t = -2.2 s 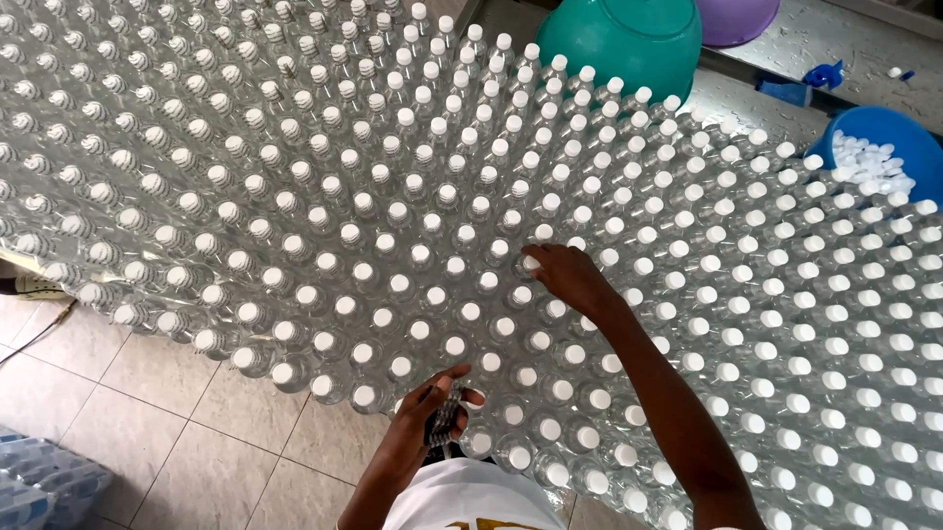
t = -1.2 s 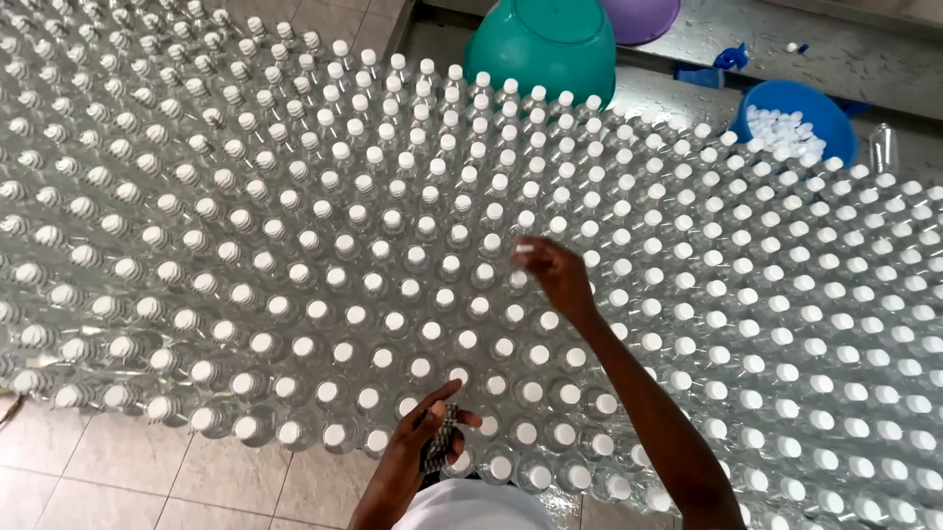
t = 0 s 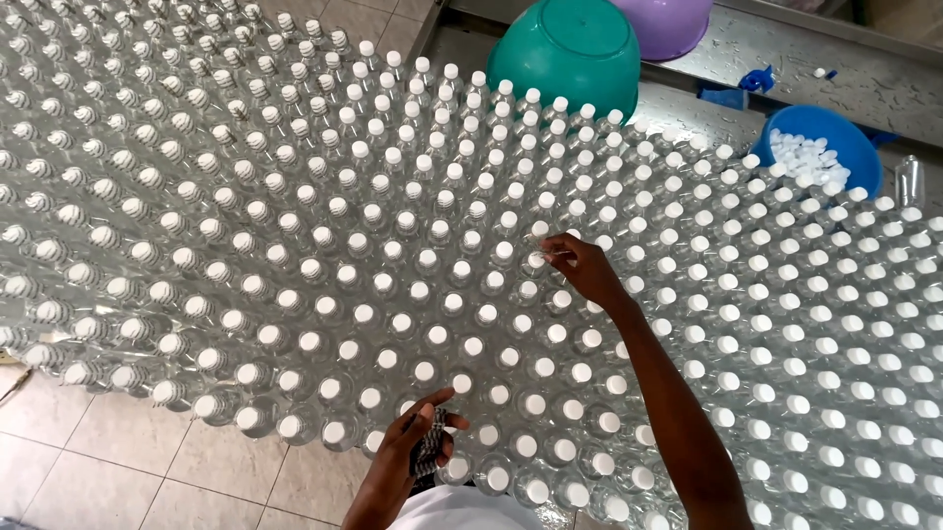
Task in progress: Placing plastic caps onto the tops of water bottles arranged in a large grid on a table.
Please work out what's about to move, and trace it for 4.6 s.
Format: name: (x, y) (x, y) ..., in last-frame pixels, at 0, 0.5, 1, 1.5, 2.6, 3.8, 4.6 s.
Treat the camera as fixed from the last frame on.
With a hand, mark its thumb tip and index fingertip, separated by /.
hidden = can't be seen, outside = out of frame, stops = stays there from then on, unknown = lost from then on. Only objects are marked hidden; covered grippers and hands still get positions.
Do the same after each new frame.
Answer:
bundle of black-and-white printed cap seals: (429, 442) (429, 447) (431, 443) (431, 446) (437, 457) (399, 444) (412, 440)
clear printed cap seal: hidden hidden hidden hidden (452, 408) (506, 249) (507, 252)
left hand: (431, 406)/(454, 392) (428, 411)/(452, 397) (431, 410)/(455, 396) (431, 412)/(454, 399) (448, 413)/(479, 416) (393, 411)/(421, 395) (407, 406)/(437, 393)
right hand: (546, 256)/(544, 246) (549, 247)/(541, 243) (545, 254)/(534, 247) (535, 270)/(530, 246) (456, 418)/(448, 401) (511, 255)/(509, 250) (512, 261)/(512, 249)

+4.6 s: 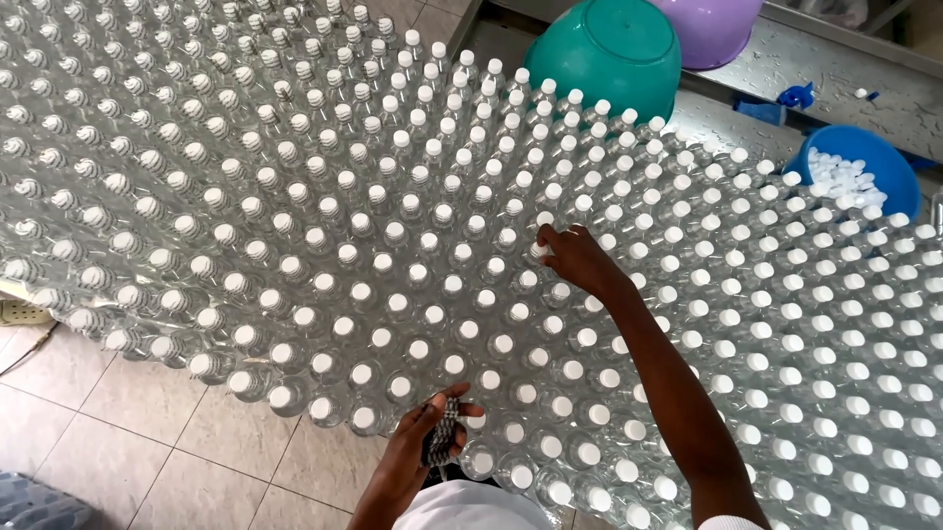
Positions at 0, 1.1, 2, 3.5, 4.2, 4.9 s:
bundle of black-and-white printed cap seals: (442, 431) (459, 428) (437, 435) (438, 432) (443, 431) (479, 407)
clear printed cap seal: hidden hidden (579, 212) (579, 231) (576, 231) hidden
left hand: (440, 398)/(467, 387) (456, 398)/(482, 386) (428, 408)/(452, 394) (429, 407)/(453, 391) (437, 403)/(461, 389) (477, 381)/(506, 376)
right hand: (546, 261)/(546, 249) (517, 316)/(508, 316) (583, 210)/(576, 203) (578, 231)/(584, 224) (582, 247)/(569, 220) (526, 338)/(510, 312)

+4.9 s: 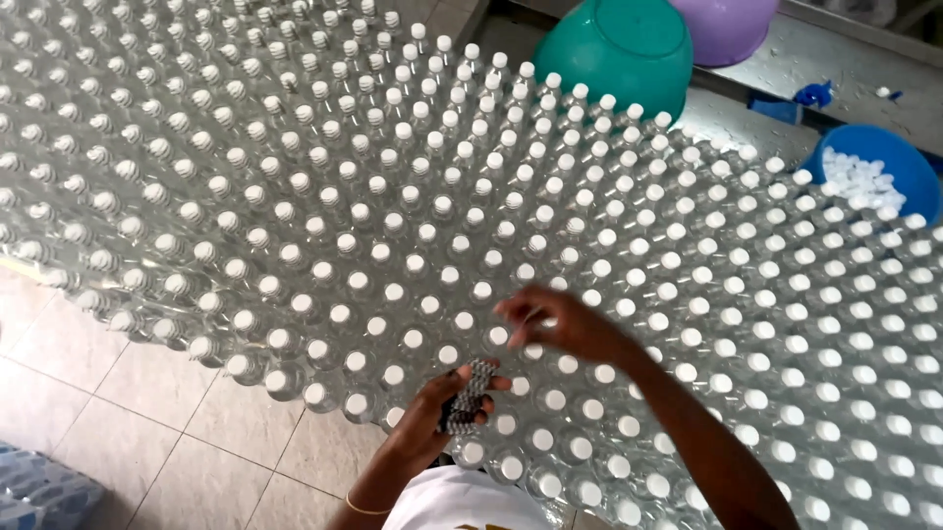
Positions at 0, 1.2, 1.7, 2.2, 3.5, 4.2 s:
bundle of black-and-white printed cap seals: (469, 397) (402, 414) (392, 406) (392, 404) (437, 403) (442, 412)
left hand: (467, 372)/(497, 369) (399, 383)/(430, 376) (387, 375)/(418, 367) (388, 373)/(417, 366) (447, 371)/(466, 379) (458, 377)/(488, 390)
right hand: (519, 331)/(505, 305) (546, 187)/(538, 182) (552, 191)/(541, 189) (552, 205)/(545, 202) (445, 373)/(444, 355) (479, 376)/(477, 364)

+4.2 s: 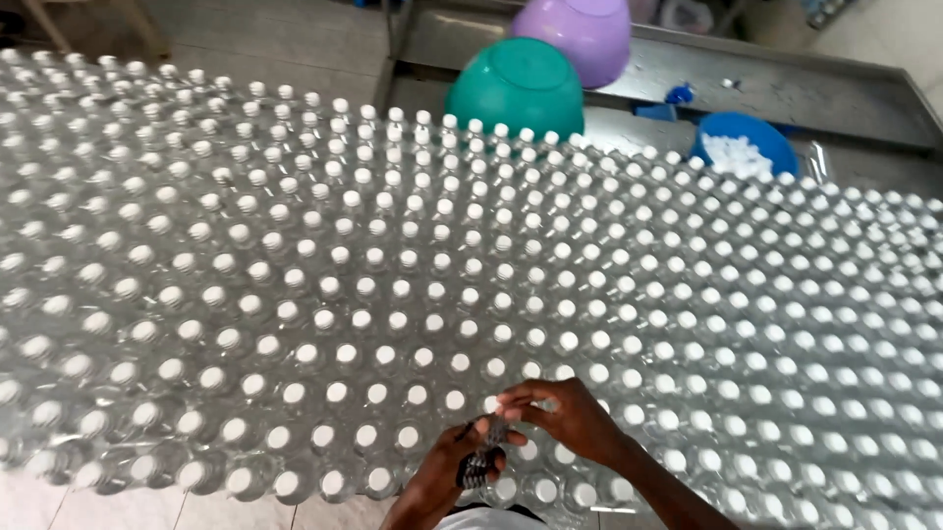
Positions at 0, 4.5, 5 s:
right hand: (505, 413)/(498, 401) (586, 195)/(587, 186) (582, 203)/(581, 185)

